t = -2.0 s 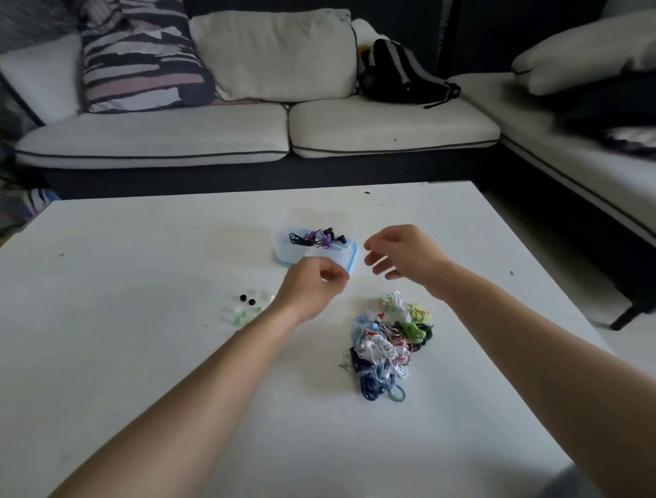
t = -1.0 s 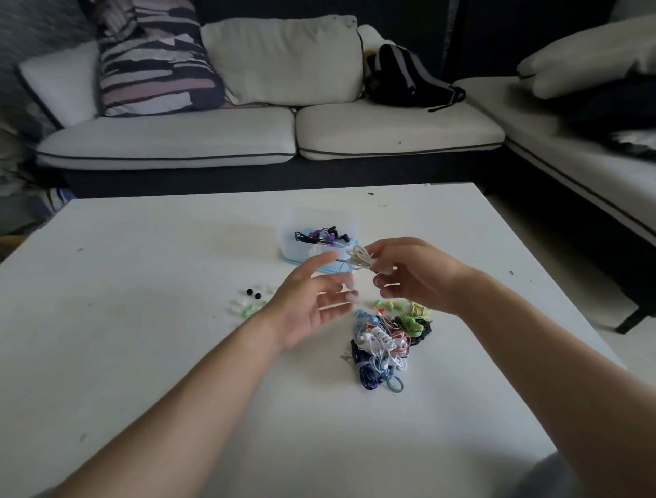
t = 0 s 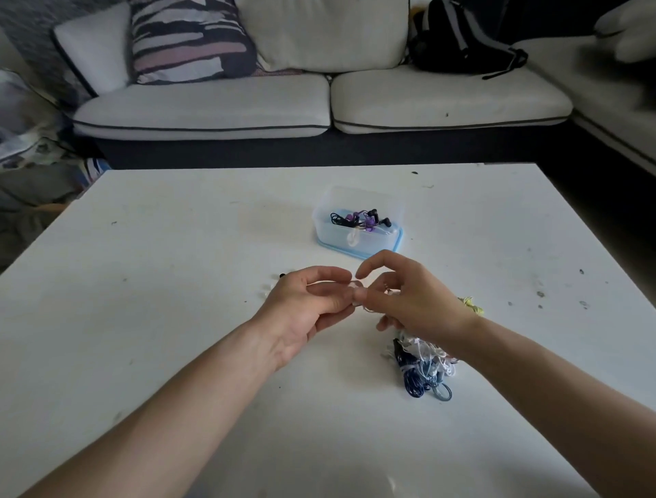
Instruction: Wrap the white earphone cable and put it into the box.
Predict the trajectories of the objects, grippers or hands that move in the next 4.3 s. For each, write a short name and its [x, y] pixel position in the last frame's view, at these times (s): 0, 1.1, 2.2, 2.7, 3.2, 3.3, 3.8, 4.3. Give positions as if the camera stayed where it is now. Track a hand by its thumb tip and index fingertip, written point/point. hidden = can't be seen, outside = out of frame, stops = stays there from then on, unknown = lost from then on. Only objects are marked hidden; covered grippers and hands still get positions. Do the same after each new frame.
white earphones: [361, 295] [398, 333] [413, 310] [403, 320] [404, 323] [403, 323] [406, 327] [408, 329]
white ear tip: hidden hidden hidden [349, 267] [353, 273] [354, 275] [356, 287] [357, 287]
left hand: [354, 293]/[350, 277] [353, 288]/[349, 289] [332, 261]/[337, 258] [342, 276]/[346, 259] [345, 279]/[351, 266] [351, 281]/[352, 268] [359, 294]/[355, 280] [358, 295]/[354, 280]
right hand: [353, 287]/[358, 279] [368, 303]/[370, 297] [376, 271]/[373, 265] [366, 270]/[362, 270] [364, 275]/[363, 275] [361, 275]/[361, 279] [363, 290]/[361, 289] [367, 291]/[362, 290]

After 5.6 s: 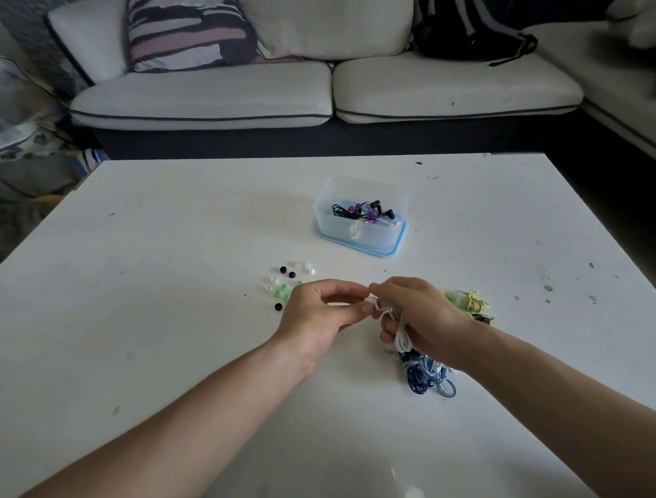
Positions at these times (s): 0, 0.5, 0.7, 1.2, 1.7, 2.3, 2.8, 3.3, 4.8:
white earphones: [401, 333] [407, 320] [410, 317] [410, 316] [410, 315] [410, 313] [411, 314] [414, 319] [405, 300]
white ear tip: hidden hidden hidden hidden hidden [356, 259] [359, 264] [359, 278] hidden
left hand: [372, 309]/[368, 293] [328, 267]/[333, 265] [304, 270]/[310, 268] [304, 269]/[317, 271] [339, 269]/[339, 260] [350, 267]/[352, 252] [350, 269]/[358, 258] [359, 281]/[357, 269] [388, 308]/[387, 297]
right hand: [368, 288]/[371, 302] [373, 283]/[369, 288] [376, 279]/[374, 281] [378, 278]/[374, 281] [374, 271]/[372, 274] [373, 262]/[367, 264] [372, 262]/[368, 266] [370, 278]/[366, 278] [390, 261]/[388, 261]

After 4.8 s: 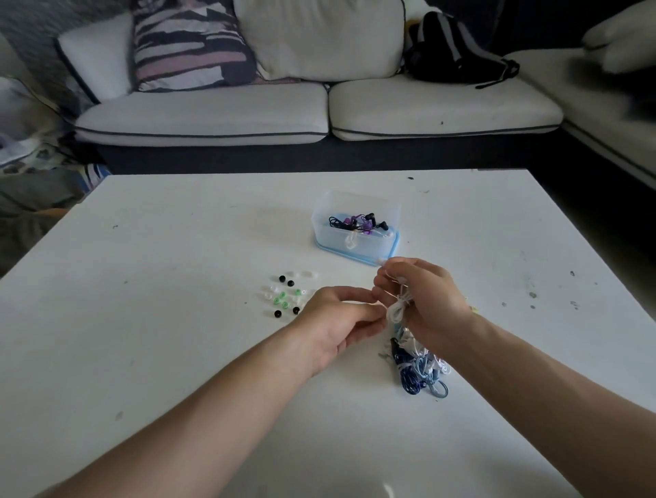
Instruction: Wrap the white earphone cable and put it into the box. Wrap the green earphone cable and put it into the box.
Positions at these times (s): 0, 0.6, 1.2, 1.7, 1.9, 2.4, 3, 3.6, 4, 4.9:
white earphones: [398, 305] [381, 227] stops
pale yellow-green earphones: [473, 309] [473, 309] [473, 309] [473, 309] [473, 309] [457, 309] [414, 271] [368, 317] [354, 315] [373, 315]
left hand: [382, 311]/[381, 301] [361, 227]/[361, 218] [346, 208]/[349, 207] [402, 290]/[406, 289] [406, 297]/[411, 296] [401, 288]/[406, 286] [389, 278]/[405, 253] [273, 275]/[283, 269] [289, 288]/[300, 288] [314, 276]/[320, 265]
right hand: [383, 268]/[381, 267] [377, 205]/[374, 204] [386, 181]/[395, 194] [445, 274]/[424, 272] [445, 303]/[446, 287] [435, 285]/[434, 285] [411, 230]/[404, 240] [361, 272]/[356, 279] [354, 284]/[347, 284] [368, 273]/[362, 278]

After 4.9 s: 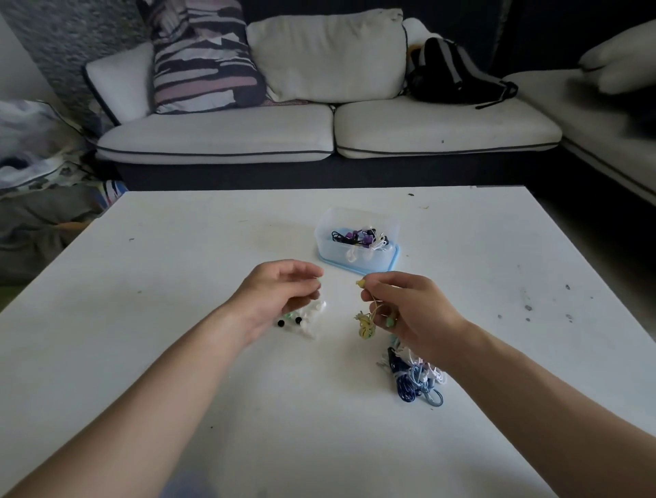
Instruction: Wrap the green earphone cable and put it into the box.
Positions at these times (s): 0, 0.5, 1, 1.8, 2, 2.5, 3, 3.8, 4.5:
pale yellow-green earphones: [366, 322] [379, 323] [381, 330] [380, 339] [381, 339] [389, 337] [389, 337] [382, 340] [359, 329]
green ear tip: hidden [353, 292] [354, 292] [356, 299] [356, 300] [360, 307] [361, 304] [360, 299] [344, 289]
left hand: [315, 287]/[320, 277] [354, 303]/[353, 281] [354, 302]/[353, 278] [366, 307]/[354, 284] [364, 311]/[354, 287] [358, 313]/[354, 292] [357, 310]/[354, 290] [355, 301]/[359, 291] [347, 294]/[345, 289]
right hand: [364, 284]/[359, 289] [375, 284]/[372, 284] [369, 294]/[368, 292] [368, 304]/[361, 304] [368, 305]/[361, 305] [370, 309]/[364, 307] [371, 309]/[364, 306] [370, 305]/[361, 306] [375, 318]/[356, 294]

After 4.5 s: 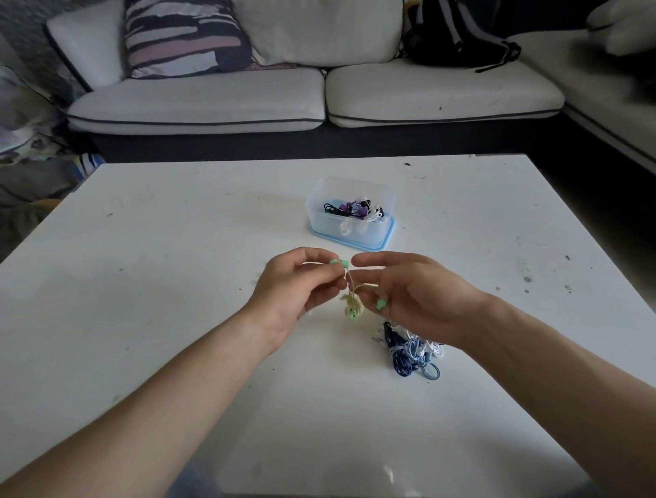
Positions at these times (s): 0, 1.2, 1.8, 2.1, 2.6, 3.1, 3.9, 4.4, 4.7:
green ear tip: [336, 262] hidden [363, 313] [367, 330] [361, 326] [365, 318] [374, 334] [364, 336] [368, 326]
green ear tip: hidden hidden hidden hidden [331, 265] [332, 264] [334, 282] stops
left hand: [339, 267]/[338, 262] [267, 289]/[273, 289] [288, 272]/[295, 265] [330, 283]/[328, 273] [331, 275]/[329, 258] [324, 272]/[331, 258] [332, 291]/[330, 276] stops
right hand: [370, 292]/[349, 267] [362, 290]/[352, 272] [349, 277]/[351, 266] [346, 272]/[346, 266] [344, 274]/[344, 263] [345, 269]/[345, 261] [345, 282]/[348, 272] stops

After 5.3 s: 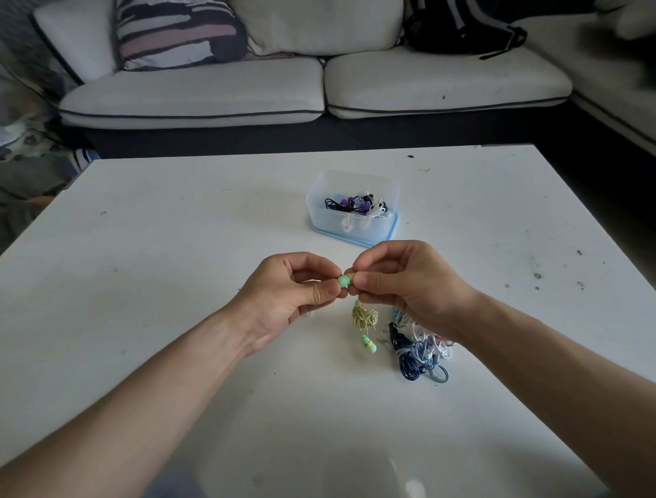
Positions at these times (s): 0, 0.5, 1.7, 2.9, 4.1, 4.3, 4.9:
pale yellow-green earphones: [365, 316] [364, 316] [370, 317] [372, 284] [345, 198] stops
bright green earphones: hidden hidden hidden hidden [457, 310] [457, 310] [448, 258]
green ear tip: [372, 348] [373, 347] [379, 347] [393, 312] hidden hidden hidden
green ear tip: [343, 281] [345, 277] [353, 282] [378, 226] hidden hidden hidden
left hand: [340, 290]/[337, 276] [338, 286]/[339, 270] [346, 289]/[345, 275] [396, 296]/[395, 284] [385, 248]/[391, 247] [422, 277]/[418, 276] [398, 272]/[419, 248]
right hand: [356, 284]/[356, 274] [360, 279]/[359, 268] [365, 285]/[365, 273] [382, 233]/[379, 221] [426, 241]/[413, 243] [446, 293]/[455, 289] [451, 244]/[440, 245]

